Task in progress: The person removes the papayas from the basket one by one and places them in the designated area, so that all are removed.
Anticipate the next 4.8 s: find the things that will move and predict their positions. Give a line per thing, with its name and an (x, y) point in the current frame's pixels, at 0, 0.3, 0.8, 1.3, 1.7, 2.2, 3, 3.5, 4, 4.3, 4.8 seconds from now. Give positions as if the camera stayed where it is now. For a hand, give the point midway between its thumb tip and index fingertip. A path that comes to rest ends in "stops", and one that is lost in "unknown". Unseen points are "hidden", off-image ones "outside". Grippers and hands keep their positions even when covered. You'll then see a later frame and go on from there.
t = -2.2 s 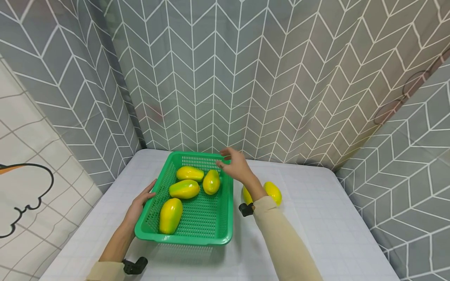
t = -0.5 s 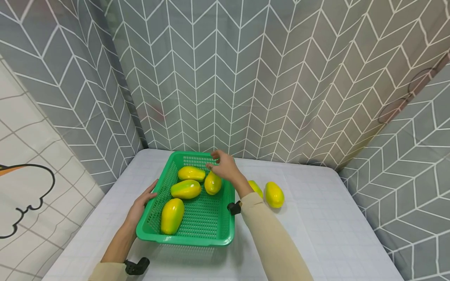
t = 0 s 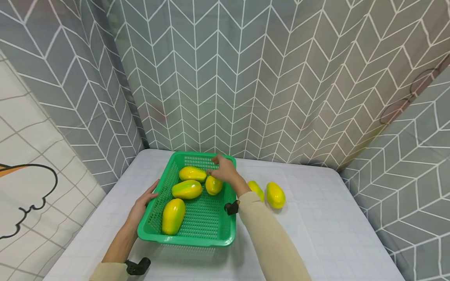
small yellow papaya: (214, 183) (214, 183) (214, 184) (213, 184) (212, 179) (215, 172) (229, 165) (243, 165) (254, 167) (262, 169) (275, 171)
right hand: (207, 167) (204, 171) (203, 178) (203, 182) (202, 176) (207, 168) (220, 161) (235, 161) (247, 162) (256, 163) (269, 165)

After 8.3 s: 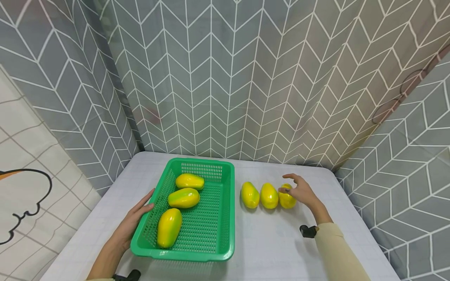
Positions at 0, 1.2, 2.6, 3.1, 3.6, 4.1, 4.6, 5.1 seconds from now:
right hand: (281, 184) (255, 166) (220, 162) (209, 162) (200, 162) (194, 165) (193, 169) (189, 173)

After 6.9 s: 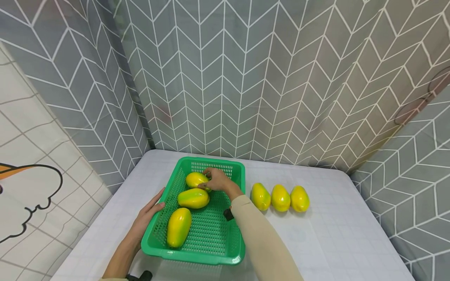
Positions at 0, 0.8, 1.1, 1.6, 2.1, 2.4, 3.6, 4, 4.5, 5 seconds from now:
yellow-green papaya: (199, 182) (201, 181) (202, 180) (204, 173) (210, 167) (216, 163) (249, 162) (265, 164) (282, 169) (293, 173)
right hand: (198, 181) (200, 180) (201, 178) (204, 172) (210, 165) (217, 161) (252, 160) (268, 163) (285, 167) (298, 171)

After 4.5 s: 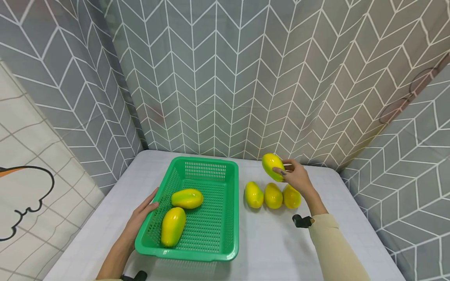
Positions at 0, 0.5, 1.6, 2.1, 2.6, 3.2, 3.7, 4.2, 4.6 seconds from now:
yellow-green papaya: (274, 167) (285, 170) (307, 183) (310, 192) (310, 196) (308, 200) stops
right hand: (277, 165) (289, 169) (313, 182) (316, 192) (316, 196) (314, 200) (314, 200) (320, 199) (325, 195)

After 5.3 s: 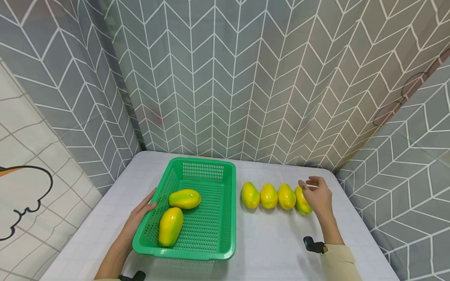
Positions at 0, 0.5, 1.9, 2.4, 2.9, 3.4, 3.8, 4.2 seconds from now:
right hand: (306, 181) (288, 175) (237, 169) (225, 169) (210, 166) (193, 170) (185, 178) (178, 188)

